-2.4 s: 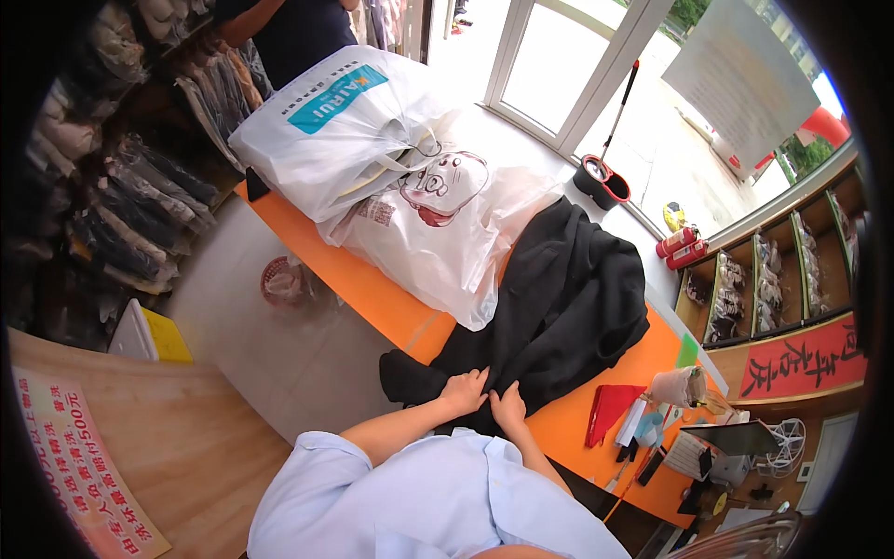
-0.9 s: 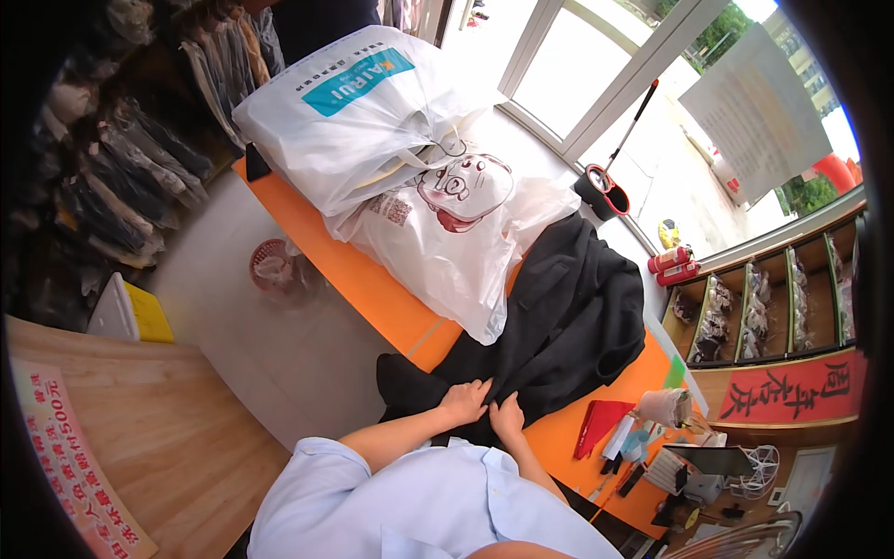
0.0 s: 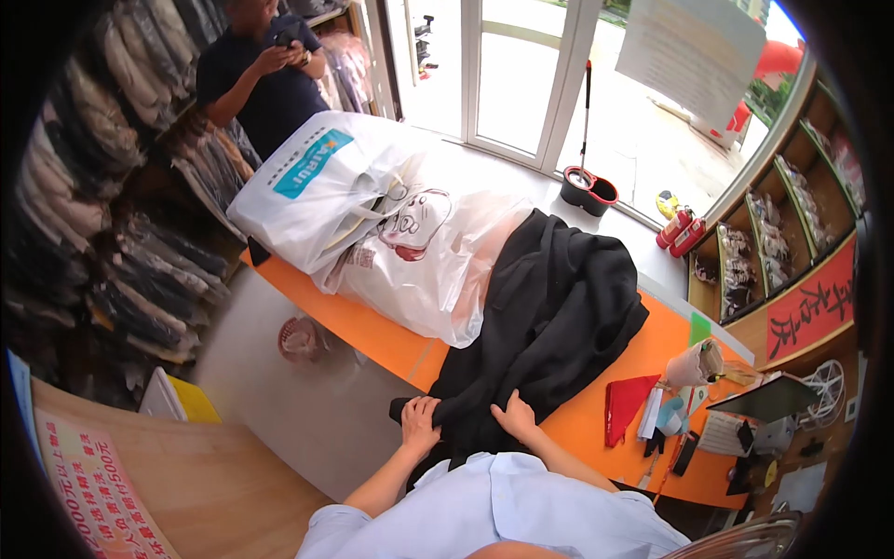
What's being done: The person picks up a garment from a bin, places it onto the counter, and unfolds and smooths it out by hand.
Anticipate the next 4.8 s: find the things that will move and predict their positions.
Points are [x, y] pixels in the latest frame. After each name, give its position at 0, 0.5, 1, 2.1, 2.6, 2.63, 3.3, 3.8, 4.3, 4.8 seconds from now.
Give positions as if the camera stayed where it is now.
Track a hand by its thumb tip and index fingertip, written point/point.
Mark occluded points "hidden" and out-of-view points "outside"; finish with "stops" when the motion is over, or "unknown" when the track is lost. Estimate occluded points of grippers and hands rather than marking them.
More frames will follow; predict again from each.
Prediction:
black coat: [542, 324] [558, 330] [579, 309] [550, 319] [540, 332] [541, 332] [552, 323] [592, 320] [557, 326] [538, 338]
left hand: [438, 425]/[439, 402] [443, 410]/[432, 395] [484, 337]/[487, 335] [482, 399]/[465, 365] [485, 432]/[479, 414] [476, 431]/[476, 419] [503, 422]/[484, 411] [439, 427]/[434, 413] [445, 423]/[434, 411] [503, 443]/[503, 407]
right hand: [492, 409]/[517, 392] [478, 434]/[488, 417] [494, 400]/[490, 375] [611, 256]/[612, 243] [552, 377]/[554, 356] [556, 378]/[558, 357] [626, 323]/[631, 318] [721, 249]/[724, 246] [643, 313]/[671, 302] [612, 340]/[636, 346]

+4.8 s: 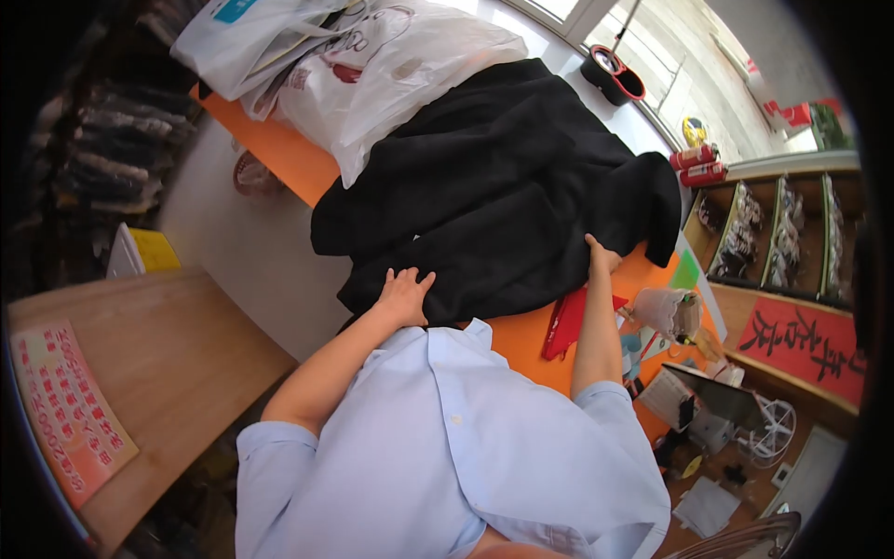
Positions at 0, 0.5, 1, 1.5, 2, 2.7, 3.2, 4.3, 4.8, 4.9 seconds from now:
black coat: [496, 203] [460, 195] [443, 158] [484, 142] [484, 131] [479, 147] [477, 184] [402, 326] [381, 339] [386, 330]
left hand: [420, 320]/[431, 275] [386, 269]/[396, 247] [356, 178]/[337, 163] [359, 190]/[337, 178] [363, 187]/[344, 179] [373, 200]/[357, 198] [377, 251]/[358, 242] [339, 375]/[367, 360] [314, 399]/[319, 364] [314, 399]/[317, 362]
right hand: [587, 237]/[612, 255] [634, 152]/[640, 148] [476, 106]/[504, 94] [505, 86]/[529, 72] [530, 78]/[550, 66] [508, 197]/[524, 177] [442, 313]/[452, 292] [382, 398]/[374, 384] [365, 410]/[378, 391] [371, 401]/[393, 387]

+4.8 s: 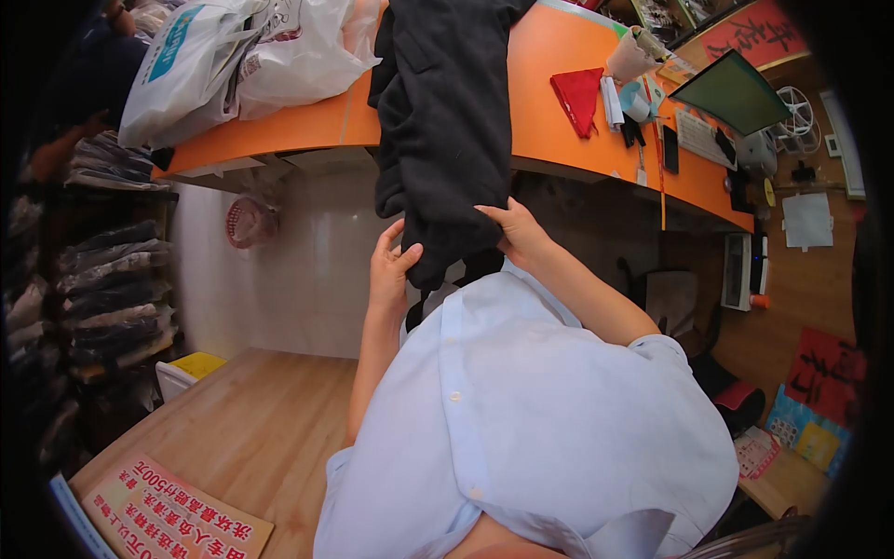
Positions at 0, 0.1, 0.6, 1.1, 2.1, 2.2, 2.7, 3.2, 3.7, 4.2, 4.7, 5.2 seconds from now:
black coat: [444, 126] [443, 127] [441, 124] [439, 125] [442, 129] [441, 129] [441, 132] [446, 125] [436, 135] [450, 133] [445, 98] [446, 82]
left hand: [422, 246]/[405, 221] [421, 249]/[402, 224] [431, 249]/[408, 222] [432, 248]/[409, 223] [432, 249]/[411, 223] [433, 249]/[411, 223] [433, 250]/[411, 225] [427, 248]/[406, 227] [434, 251]/[414, 230] [435, 249]/[435, 237] [415, 250]/[420, 232] [392, 246]/[403, 223]
right hand: [477, 205]/[476, 195] [475, 211]/[485, 201] [457, 175]/[466, 168] [472, 160]/[474, 162] [462, 171]/[463, 170] [459, 173]/[461, 171] [462, 159]/[464, 159] [383, 257]/[366, 256] [450, 226]/[455, 207] [540, 174]/[526, 169] [474, 261]/[462, 183] [451, 231]/[447, 211]

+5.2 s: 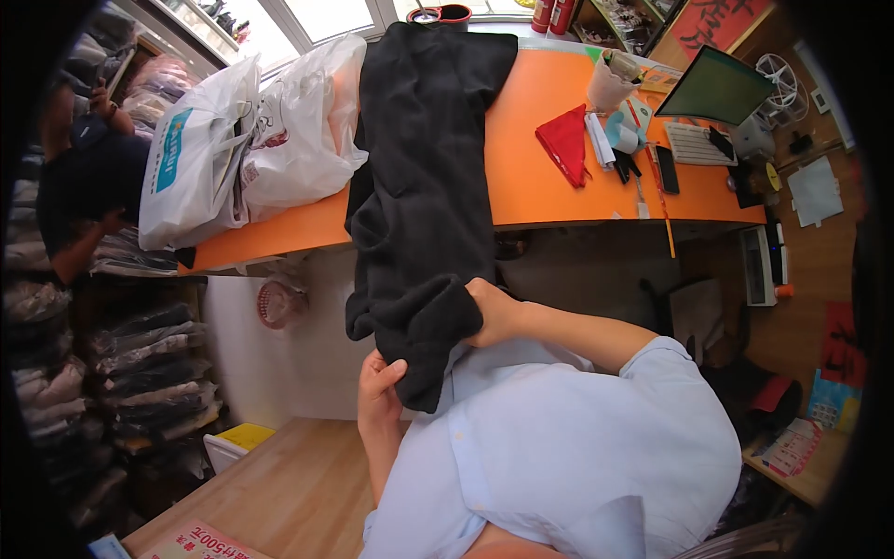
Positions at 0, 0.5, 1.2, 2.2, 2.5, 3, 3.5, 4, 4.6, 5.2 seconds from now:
black coat: [423, 196] [433, 114] [445, 97] [430, 101] [433, 108] [440, 59] [436, 68] [428, 78] [425, 47] [416, 50]
left hand: [401, 364]/[409, 336] [367, 218]/[369, 179] [434, 152]/[412, 132] [413, 141]/[394, 128] [411, 141]/[390, 128] [434, 95]/[405, 68] [357, 92]/[372, 92] [318, 149]/[310, 155] [434, 105]/[426, 75] [354, 90]/[353, 61]
right hand: [453, 336]/[445, 320] [464, 54]/[447, 37] [443, 125]/[448, 107] [449, 101]/[456, 84] [449, 101]/[454, 92] [417, 79]/[415, 76] [447, 74]/[453, 36] [471, 73]/[444, 71] [465, 65]/[445, 60] [478, 59]/[471, 57]

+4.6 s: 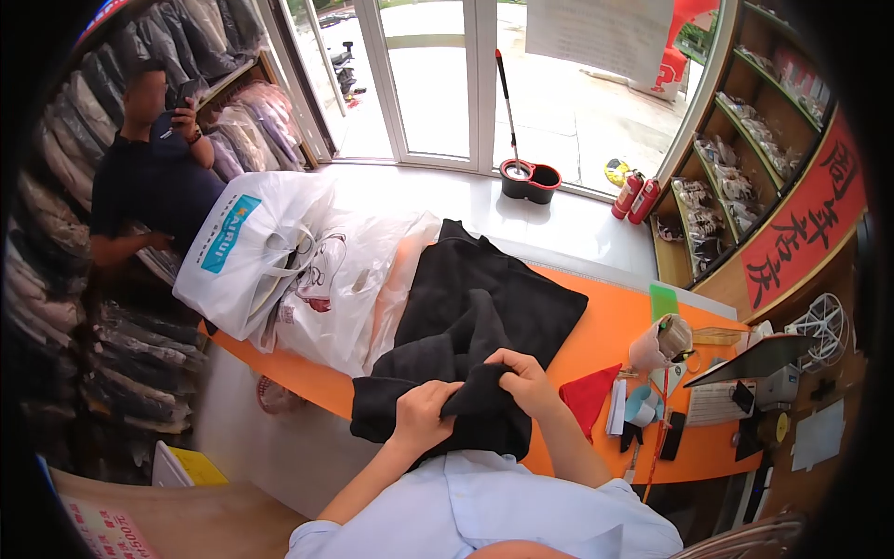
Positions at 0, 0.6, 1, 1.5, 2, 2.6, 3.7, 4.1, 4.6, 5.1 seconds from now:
left hand: [456, 406]/[460, 377] [384, 382]/[390, 357] [409, 405]/[411, 384] [431, 399]/[431, 368] [408, 372]/[407, 345] [447, 346]/[403, 320] [454, 388]/[444, 363] stops
right hand: [501, 381]/[485, 371] [520, 369]/[513, 368] [483, 386]/[491, 346] [486, 378]/[483, 357] [493, 384]/[494, 366] [464, 382]/[501, 363] [455, 405]/[462, 374] stops

